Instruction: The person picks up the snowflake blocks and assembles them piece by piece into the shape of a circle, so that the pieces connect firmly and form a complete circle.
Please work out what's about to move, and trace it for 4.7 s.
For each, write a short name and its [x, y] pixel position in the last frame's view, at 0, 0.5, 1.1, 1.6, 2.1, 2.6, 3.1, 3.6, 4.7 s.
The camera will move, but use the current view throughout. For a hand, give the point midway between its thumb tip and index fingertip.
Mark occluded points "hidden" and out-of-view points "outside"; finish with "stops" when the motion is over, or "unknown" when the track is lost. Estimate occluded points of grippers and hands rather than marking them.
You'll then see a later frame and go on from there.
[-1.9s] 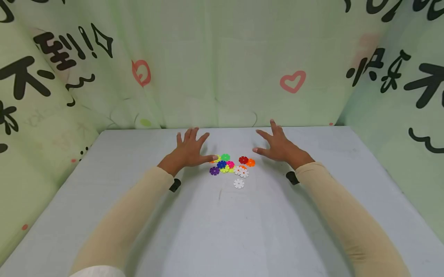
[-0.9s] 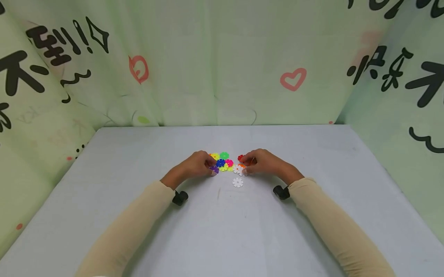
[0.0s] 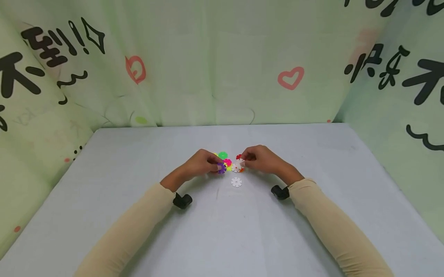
white snowflake block: [240, 164] [235, 162] [234, 162] [230, 162] [232, 160] [231, 158] stops
white snowflake block: [235, 168] [235, 168] [235, 168] [235, 168] [235, 168] [235, 168] [236, 167] [240, 159] [234, 152]
left hand: [228, 166] [231, 163] [231, 162] [231, 159] stops
right hand: [248, 163] [242, 161] [241, 163] [239, 165] [240, 162] [239, 160] [243, 167] [245, 158] [242, 151]

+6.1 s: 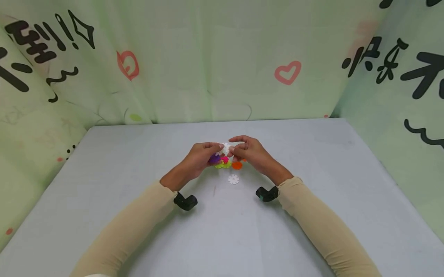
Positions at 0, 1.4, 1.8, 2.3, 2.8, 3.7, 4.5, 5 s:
purple snowflake block: [214, 159] [208, 167] [209, 167] [210, 167] [208, 169] [206, 167] [209, 170] [208, 174]
white snowflake block: [220, 153] hidden [214, 160] [215, 160] hidden hidden [208, 163] [208, 167]
white snowflake block: [226, 148] [217, 156] [220, 155] [220, 155] [220, 157] hidden [210, 157] [212, 160]
red snowflake block: hidden [233, 150] [230, 151] [227, 151] [224, 153] [221, 149] [217, 149] [219, 154]
orange snowflake block: [245, 160] [245, 160] [245, 160] [245, 160] [245, 160] [244, 159] [243, 159] [237, 151]
left hand: [228, 146] [224, 153] [227, 154] [228, 152] [228, 156] [226, 149] [226, 147] [229, 151]
right hand: [236, 145] [242, 150] [238, 151] [234, 154] [233, 155] [249, 158] [251, 157] [244, 149]

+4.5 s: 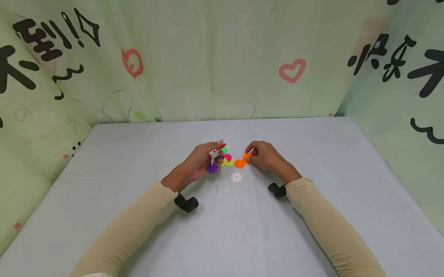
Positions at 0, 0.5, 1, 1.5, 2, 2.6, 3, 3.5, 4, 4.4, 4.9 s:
purple snowflake block: [212, 168] [212, 172] [214, 173] [214, 175] [209, 175] [208, 175] [207, 176] [206, 180] [204, 181] [206, 182] [210, 181]
white snowflake block: [212, 161] [212, 165] [216, 166] [215, 167] [212, 167] [209, 167] [208, 169] [208, 173] [206, 174] [208, 175] [211, 173]
white snowflake block: [214, 155] [215, 158] [220, 161] [219, 163] [216, 162] [213, 161] [210, 164] [211, 168] [209, 168] [211, 169] [214, 168]
red snowflake block: [221, 147] [223, 152] [227, 155] hidden hidden [219, 158] [215, 159] [217, 162] [214, 162] [215, 162] [218, 161]
orange snowflake block: [246, 157] [240, 149] [234, 148] [233, 150] [231, 153] [226, 152] [221, 154] [222, 159] [219, 157] [221, 159] [224, 157]
orange snowflake block: [239, 164] [239, 164] [239, 164] [239, 164] [239, 164] [239, 164] [239, 163] [239, 164] [237, 162] [233, 155] [232, 154]
left hand: [229, 145] [232, 149] [236, 154] [234, 155] [233, 156] [229, 154] [226, 151] [229, 154] [226, 154] [228, 155] [230, 153]
right hand: [254, 155] [247, 148] [241, 146] [239, 147] [238, 149] [244, 152] [246, 161] [246, 163] [245, 159] [243, 155] [241, 155]

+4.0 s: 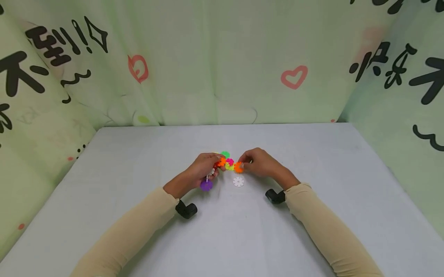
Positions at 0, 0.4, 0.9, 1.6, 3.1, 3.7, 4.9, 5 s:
purple snowflake block: [206, 185] [208, 186] [211, 185] [212, 186] [220, 188] [222, 192] [219, 196] [219, 195]
white snowflake block: [207, 178] [210, 179] [213, 178] [213, 179] [216, 182] [218, 187] stops
white snowflake block: [211, 172] [213, 173] [216, 172] [215, 173] [212, 176] [214, 180] stops
orange snowflake block: [239, 167] [235, 160] [234, 159] [230, 160] [222, 156] [226, 159] [225, 163] [225, 163]
white snowflake block: [239, 182] [239, 182] [239, 182] [239, 182] [238, 171] [236, 155] [232, 159] [232, 159]
right hand: [247, 164] [245, 159] [243, 160] [239, 161] [243, 170] [241, 152] [240, 156] [239, 156]

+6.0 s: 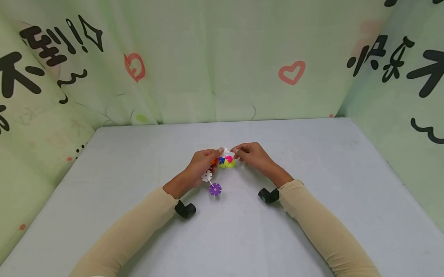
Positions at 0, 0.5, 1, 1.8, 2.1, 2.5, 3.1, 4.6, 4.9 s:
purple snowflake block: [215, 189] [217, 187] [220, 188] [221, 191] [221, 192] [221, 193] [220, 195] [235, 194] [235, 194]
white snowflake block: [211, 183] [212, 182] [213, 183] [215, 186] [214, 186] [214, 187] [215, 189] [228, 192] [227, 192]
white snowflake block: [207, 176] [207, 177] [207, 179] [208, 181] [208, 182] [208, 182] [209, 184] [220, 188] [219, 189]
red snowflake block: [210, 168] [209, 169] [207, 171] [209, 173] [210, 174] [210, 175] [212, 176] [216, 181] [216, 182]
orange snowflake block: [213, 164] [212, 163] [210, 166] [212, 167] [212, 168] [214, 168] [216, 169] [213, 174] [211, 175]
white snowflake block: [226, 152] [222, 151] [218, 153] [220, 155] [220, 156] [221, 156] [223, 159] [214, 158] [216, 161]
yellow snowflake block: [224, 164] [224, 164] [227, 160] [231, 153] [230, 151] [229, 155] [229, 156] [221, 152] [220, 154]
right hand: [238, 151] [233, 157] [233, 159] [240, 153] [239, 151] [238, 154] [237, 157] [237, 162] [235, 165]

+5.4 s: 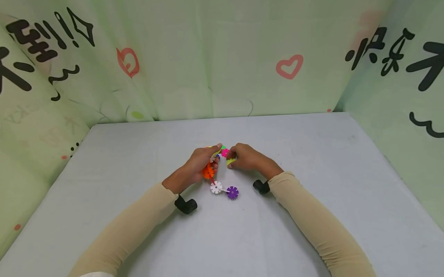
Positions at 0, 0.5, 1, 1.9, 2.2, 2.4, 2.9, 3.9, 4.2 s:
purple snowflake block: [232, 192] [234, 195] [232, 196] [232, 193] [231, 194] [233, 193] [237, 185] stops
white snowflake block: [214, 159] [214, 161] [214, 162] [213, 158] [211, 159] [210, 159] [207, 161] stops
yellow snowflake block: [216, 152] [218, 154] [218, 154] [218, 152] [216, 152] [214, 152] [210, 153] [208, 157] [209, 157]
yellow snowflake block: [231, 161] [232, 160] [231, 152] [226, 147] [224, 147] [223, 148] [215, 147] [213, 151] [213, 151]
right hand: [234, 163] [235, 159] [237, 148] [233, 144] [231, 144] [230, 144] [234, 143] [234, 152] [236, 151]

